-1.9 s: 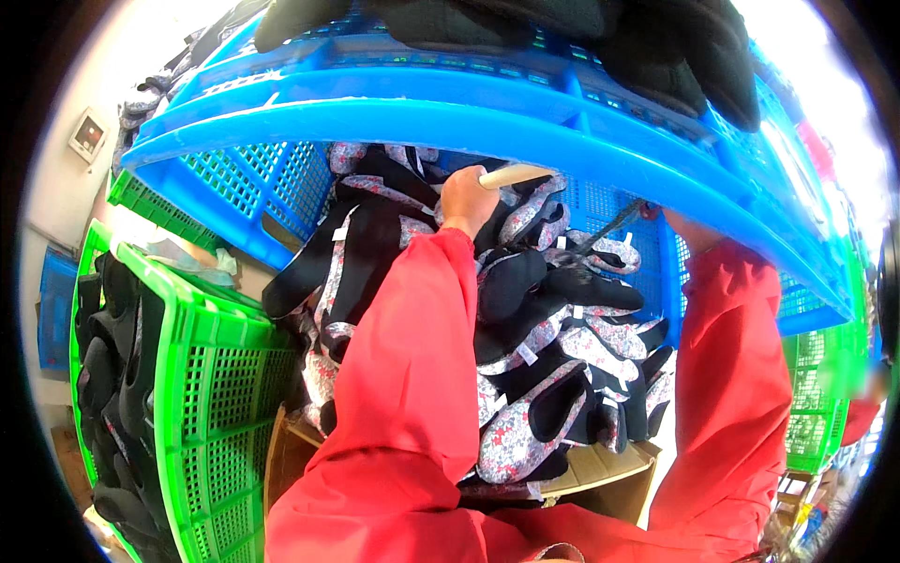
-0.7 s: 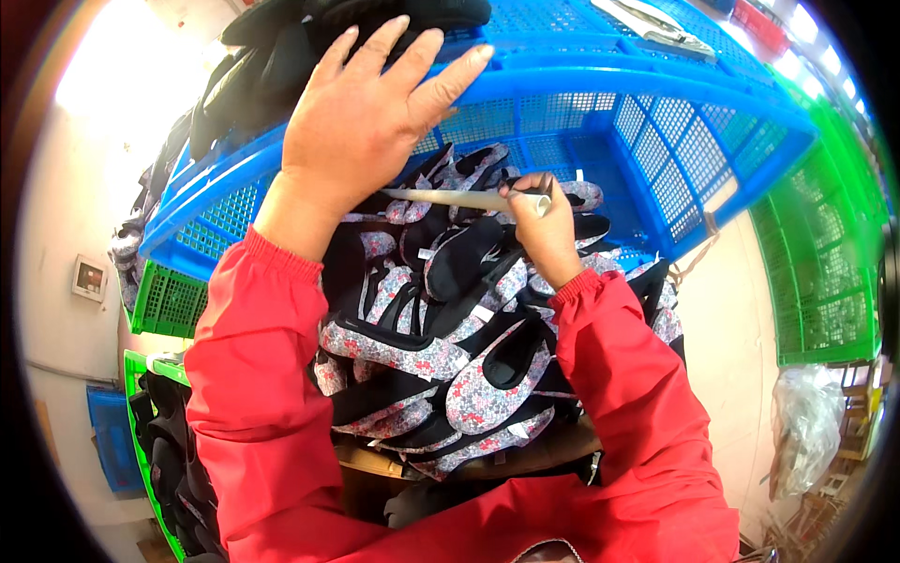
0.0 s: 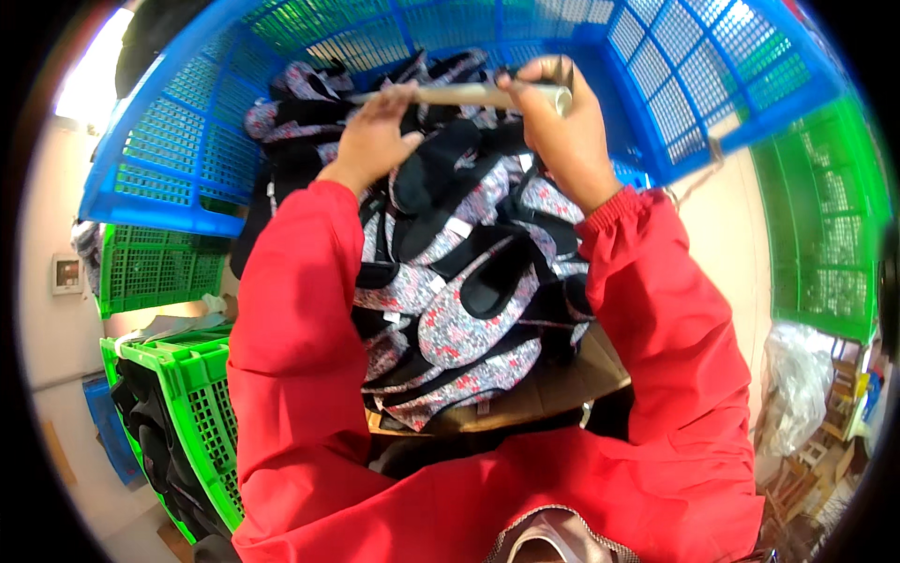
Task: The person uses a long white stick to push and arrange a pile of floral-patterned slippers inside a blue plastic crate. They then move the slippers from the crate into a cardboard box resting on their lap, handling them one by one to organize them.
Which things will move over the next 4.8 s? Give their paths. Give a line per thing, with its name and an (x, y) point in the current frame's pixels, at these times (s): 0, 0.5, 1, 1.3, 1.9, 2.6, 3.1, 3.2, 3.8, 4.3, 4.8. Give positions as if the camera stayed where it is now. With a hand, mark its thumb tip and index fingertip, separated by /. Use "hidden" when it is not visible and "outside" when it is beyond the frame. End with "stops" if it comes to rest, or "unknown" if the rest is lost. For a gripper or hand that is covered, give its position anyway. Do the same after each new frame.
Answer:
long white stick: (457, 94) (540, 85) (528, 99) (521, 82) (585, 112) (680, 243) (664, 126) (623, 138) (708, 196) (726, 230) (763, 238)
black thread snips with cord: (534, 79) (681, 76) (596, 100) (585, 53) (673, 37) (819, 269) (778, 199) (700, 166) (826, 162) (856, 209) hidden
pile of floral slippers: (450, 246) (464, 217) (486, 189) (492, 191) (432, 223) (440, 235) (478, 195) (470, 192) (501, 208) (488, 224) (450, 232)
left hand: (415, 130)/(416, 81) (439, 80)/(431, 69) (486, 88)/(478, 83) (484, 83)/(476, 84) (534, 145)/(523, 153) (614, 212)/(599, 218) (627, 102)/(615, 96) (598, 122)/(591, 110) (627, 204)/(616, 204) (627, 244)/(619, 234) (576, 203)/(574, 191)
right hand: (515, 85)/(525, 81) (682, 101)/(698, 84) (576, 107)/(580, 94) (570, 64)/(572, 51) (674, 35)/(655, 22) (832, 274)/(830, 260) (760, 208)/(775, 195) (690, 185)/(701, 173) (831, 169)/(826, 156) (865, 207)/(862, 200) unknown

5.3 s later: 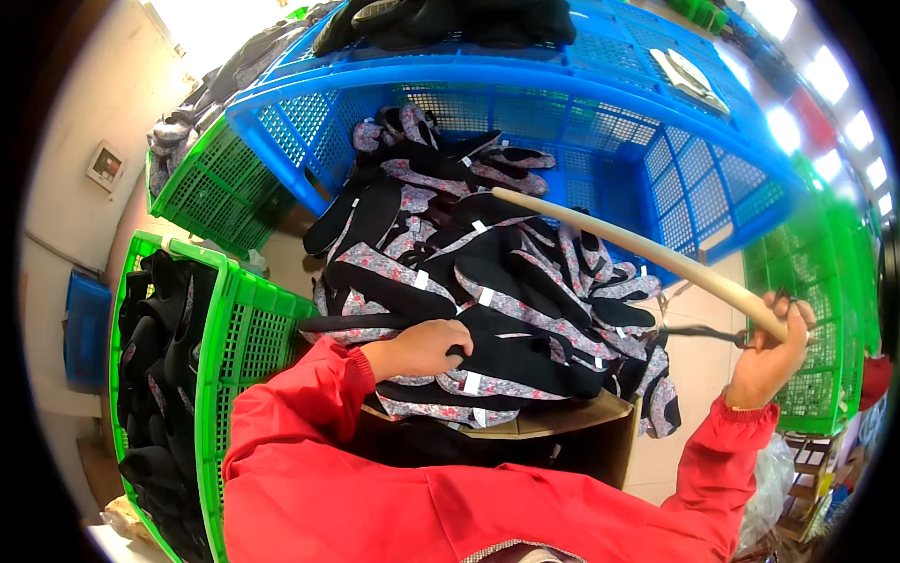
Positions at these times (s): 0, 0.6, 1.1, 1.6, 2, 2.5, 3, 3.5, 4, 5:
long white stick: (647, 249) (543, 169) (488, 154) (507, 147) (507, 168) (516, 193) (519, 186) (540, 255) (534, 252) (522, 168)
black thread snips with cord: (787, 310) (601, 196) (524, 156) (558, 122) (567, 129) (599, 175) (631, 142) (704, 210) (694, 212) (618, 182)
pile of floral slippers: (478, 296) (493, 244) (469, 241) (466, 229) (461, 251) (455, 274) (454, 268) (450, 295) stops
left hand: (461, 355)/(468, 347) (523, 155)/(519, 155) (469, 149)/(465, 143) (484, 153)/(481, 153) (482, 179)/(478, 181) (457, 197)/(453, 195) (450, 214)/(448, 214) (453, 271)/(445, 270) (445, 271)/(438, 259) (413, 251)/(404, 234)
right hand: (794, 315)/(796, 302) (589, 193)/(604, 190) (514, 155)/(521, 151) (557, 123)/(558, 117) (576, 120)/(573, 118) (605, 169)/(605, 167) (639, 130)/(633, 137) (715, 194)/(710, 200) (710, 209)/(706, 203) (613, 180)/(626, 176)

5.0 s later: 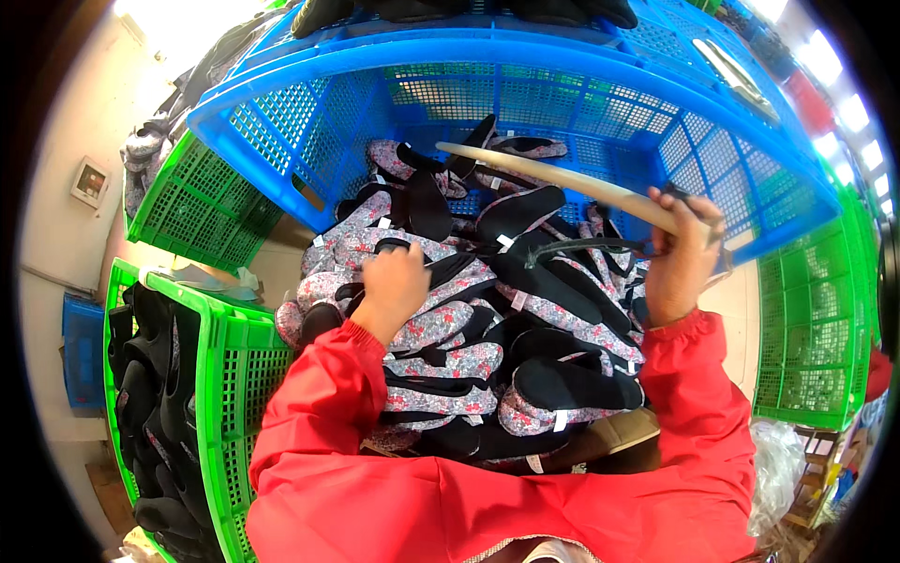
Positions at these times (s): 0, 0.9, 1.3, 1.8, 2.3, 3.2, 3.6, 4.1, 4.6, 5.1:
long white stick: (570, 180) (540, 203) (560, 220) (597, 249) (600, 259) (636, 265) (653, 217) (595, 184) (607, 219) (638, 251)
black thread snips with cord: (686, 205) (620, 167) (664, 178) (669, 235) (675, 272) (705, 284) (733, 284) (633, 203) (695, 204) (743, 242)
blue plastic crate: (513, 129) (513, 129) (513, 129) (566, 108) (561, 116) (547, 113) stops
pile of floral slippers: (471, 317) (486, 298) (497, 321) (535, 318) (535, 318) (535, 318) (535, 318) (537, 301) (521, 302) (526, 310)
left hand: (425, 272)/(413, 252) (493, 212)/(487, 214) (510, 229)/(506, 234) (584, 78)/(620, 26) (562, 42)/(602, 8) (581, 176)/(619, 149) (621, 198)/(626, 183) (589, 195)/(594, 176) (537, 219)/(531, 218) (573, 255)/(565, 252)
right hand: (682, 203)/(695, 198) (617, 163)/(619, 159) (662, 176)/(661, 171) (675, 240)/(677, 233) (664, 267)/(669, 263) (702, 280)/(709, 279) (721, 283)/(735, 281) (626, 198)/(632, 197) (697, 205)/(695, 200) (764, 235)/(759, 236)

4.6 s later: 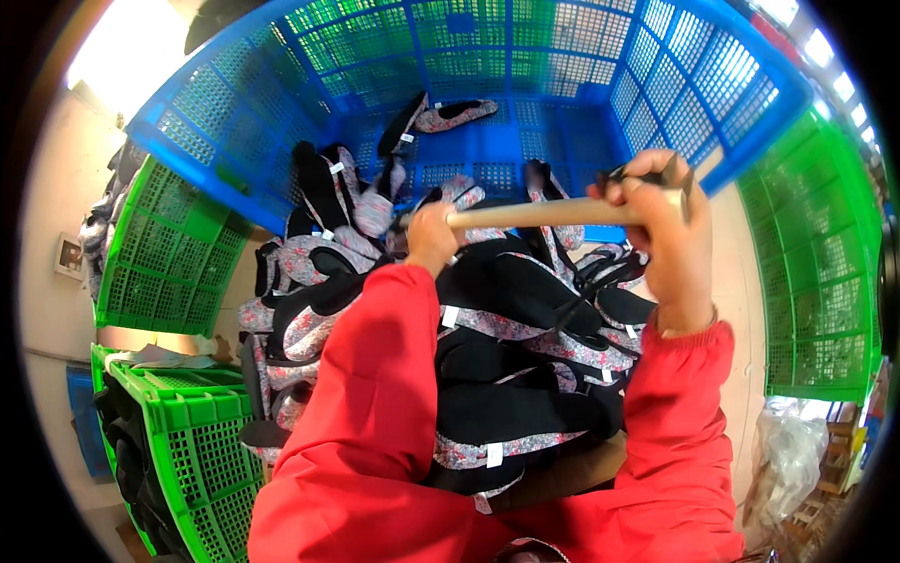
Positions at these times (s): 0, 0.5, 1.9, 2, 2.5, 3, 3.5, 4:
long white stick: (527, 215) (571, 252) (519, 319) (558, 311) (506, 258) (555, 302) (684, 317) (699, 372)
black thread snips with cord: (633, 179) (723, 218) (682, 373) (765, 351) (544, 302) (717, 255) (829, 405) (811, 391)
pile of floral slippers: (457, 324) (457, 338) (453, 369) (460, 373) (417, 339) (429, 350) (448, 339) (466, 348)
left hand: (461, 223)/(454, 224) (502, 263)/(491, 262) (478, 281)/(469, 282) (499, 275)/(491, 275) (504, 226)/(489, 222) (510, 302)/(498, 306) (635, 283)/(634, 275) (653, 343)/(643, 343)
right hand: (636, 180)/(633, 173) (755, 203)/(747, 206) (673, 379)/(687, 359) (764, 355)/(783, 323) (523, 328)/(531, 311) (729, 252)/(724, 243) (811, 413)/(834, 407) (809, 402)/(816, 390)

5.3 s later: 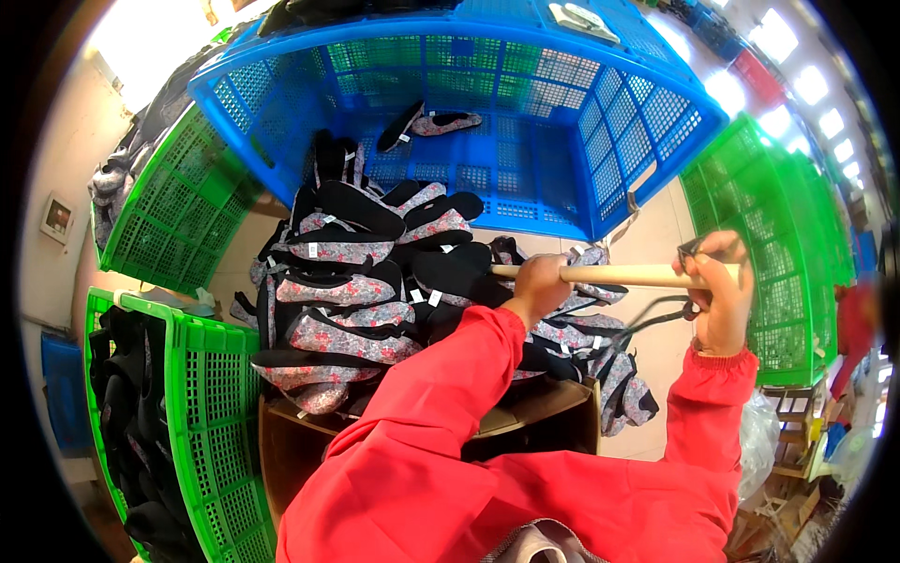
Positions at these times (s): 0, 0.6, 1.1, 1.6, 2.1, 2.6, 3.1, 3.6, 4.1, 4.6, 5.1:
long white stick: (607, 274) (490, 228) (518, 249) (533, 191) (453, 243) (471, 234) (426, 189) (419, 203) (397, 234) (436, 212) (480, 146)
black thread snips with cord: (699, 251) (538, 233) (572, 215) (633, 197) (528, 230) (585, 255) (463, 200) (487, 190) (483, 199) (560, 226) (528, 159)
pile of floral slippers: (429, 289) (398, 283) (409, 299) (393, 290) (401, 304) (406, 298) (408, 284) (397, 298) (393, 298) (408, 305) (409, 305)
left hand: (572, 273)/(562, 277) (477, 211)/(467, 212) (495, 251)/(486, 257) (504, 184)/(498, 182) (427, 240)/(419, 240) (446, 224)/(441, 223) (420, 183)/(418, 180) (376, 207)/(372, 204) (351, 255)/(347, 252) (357, 245)/(334, 219) (361, 252)/(350, 245)
right hand: (705, 254)/(708, 250) (524, 242)/(532, 233) (567, 224)/(572, 215) (625, 205)/(637, 197) (527, 235)/(534, 226) (576, 262)/(589, 253) (455, 208)/(462, 203) (491, 190)/(490, 192) (492, 197)/(491, 202) (577, 224)/(561, 224) (525, 155)/(526, 158)

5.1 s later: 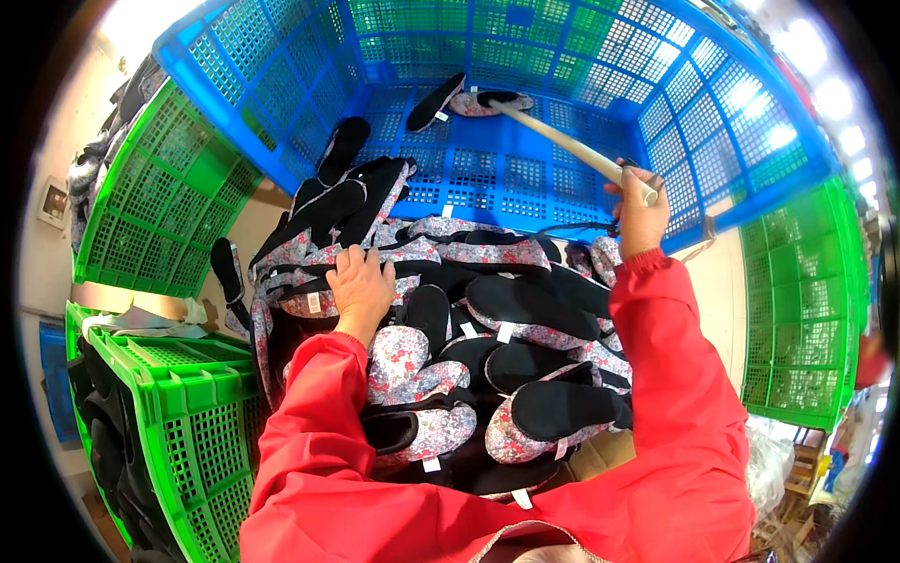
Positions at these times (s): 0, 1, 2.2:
long white stick: (570, 144) (588, 199) (654, 252)
black thread snips with cord: (633, 172) (735, 269) (786, 301)
floral slipper with black sole: (491, 103) (459, 195) (450, 199)
floral slipper with black sole: (435, 103) (435, 103) (483, 190)
right hand: (632, 167)/(629, 170) (753, 278)/(739, 273) (784, 291)/(778, 298)

